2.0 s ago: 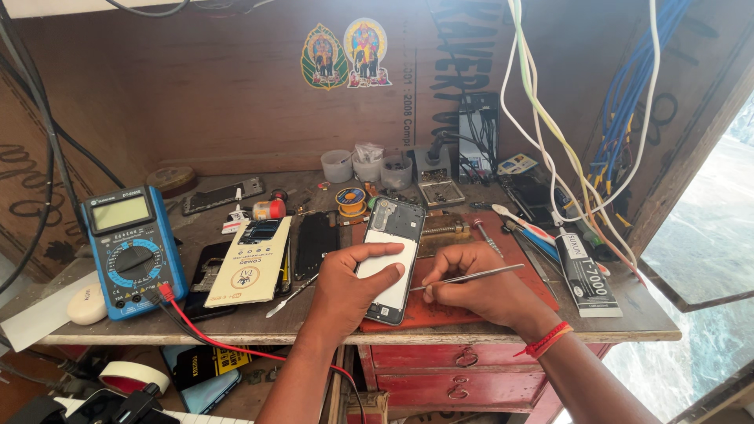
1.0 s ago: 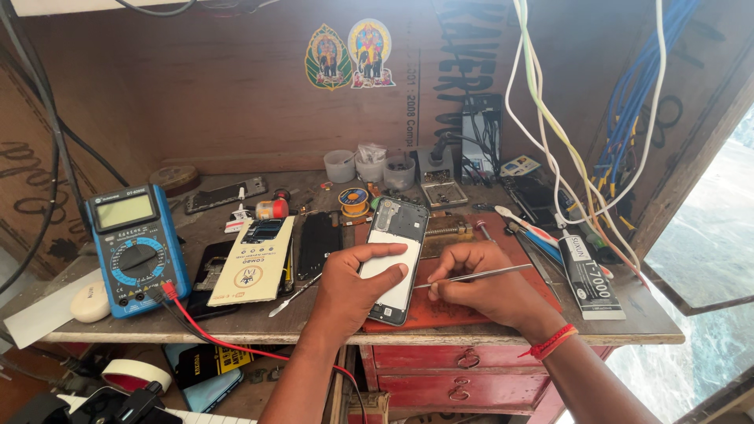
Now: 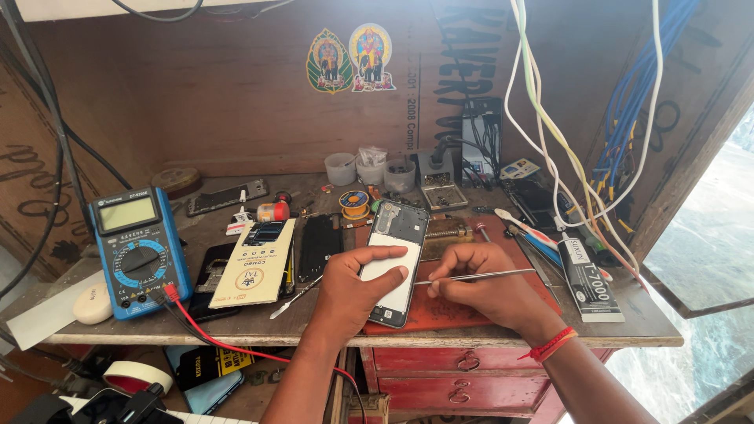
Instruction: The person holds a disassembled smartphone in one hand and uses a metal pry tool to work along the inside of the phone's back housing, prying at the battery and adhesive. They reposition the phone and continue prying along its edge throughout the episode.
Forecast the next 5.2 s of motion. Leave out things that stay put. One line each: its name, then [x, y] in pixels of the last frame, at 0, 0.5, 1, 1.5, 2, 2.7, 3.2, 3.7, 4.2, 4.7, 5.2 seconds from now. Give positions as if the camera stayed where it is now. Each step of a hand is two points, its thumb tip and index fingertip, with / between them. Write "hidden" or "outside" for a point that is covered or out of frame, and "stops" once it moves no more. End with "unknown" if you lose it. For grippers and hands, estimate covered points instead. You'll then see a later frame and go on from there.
thin metal pry tool: [475, 276] [470, 281] [471, 281] [472, 276] [468, 279] [468, 279] [464, 280] [463, 283] [464, 281] [463, 281] [460, 288]
right hand: [438, 287]/[438, 286] [437, 292]/[435, 291] [435, 295]/[436, 293] [437, 287]/[438, 286] [434, 289]/[433, 288] [433, 292]/[433, 290] [431, 291]/[430, 292] [429, 296]/[430, 295] [430, 292]/[430, 292] [428, 293]/[429, 293] [426, 305]/[428, 302]

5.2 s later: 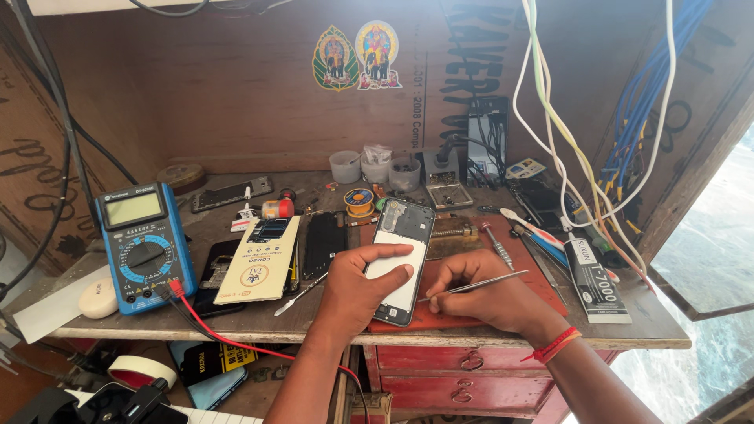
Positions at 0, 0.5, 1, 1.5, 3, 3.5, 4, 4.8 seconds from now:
disassembled smartphone with white panel: [396, 261] [394, 260] [390, 261] [387, 261] [393, 277] [384, 273] [380, 274] [364, 235]
thin metal pry tool: [472, 286] [472, 283] [474, 279] [472, 278] [500, 274] [493, 273] [488, 276] [493, 263]
left hand: [410, 270]/[412, 251] [407, 269]/[410, 250] [401, 270]/[405, 250] [399, 270]/[403, 251] [402, 278]/[410, 265] [343, 238]/[398, 260] [321, 238]/[395, 258] [378, 254]/[375, 217]
right hand: [437, 303]/[439, 300] [436, 298]/[438, 295] [436, 292]/[436, 291] [437, 289]/[434, 287] [457, 274]/[451, 269] [449, 280]/[459, 274] [446, 280]/[455, 275] [449, 268]/[456, 263]

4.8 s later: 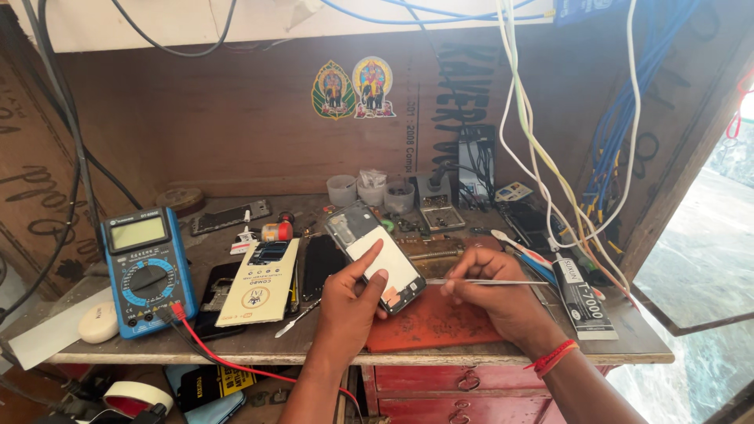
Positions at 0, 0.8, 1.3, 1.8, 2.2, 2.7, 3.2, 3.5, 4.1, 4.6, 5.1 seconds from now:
thin metal pry tool: [487, 281] [466, 299] stops
left hand: [388, 275]/[384, 242] [405, 292]/[407, 254] [405, 289]/[405, 254] [401, 291]/[400, 256] stops
right hand: [449, 286]/[455, 282] [441, 309]/[442, 307] [440, 305]/[444, 305] stops

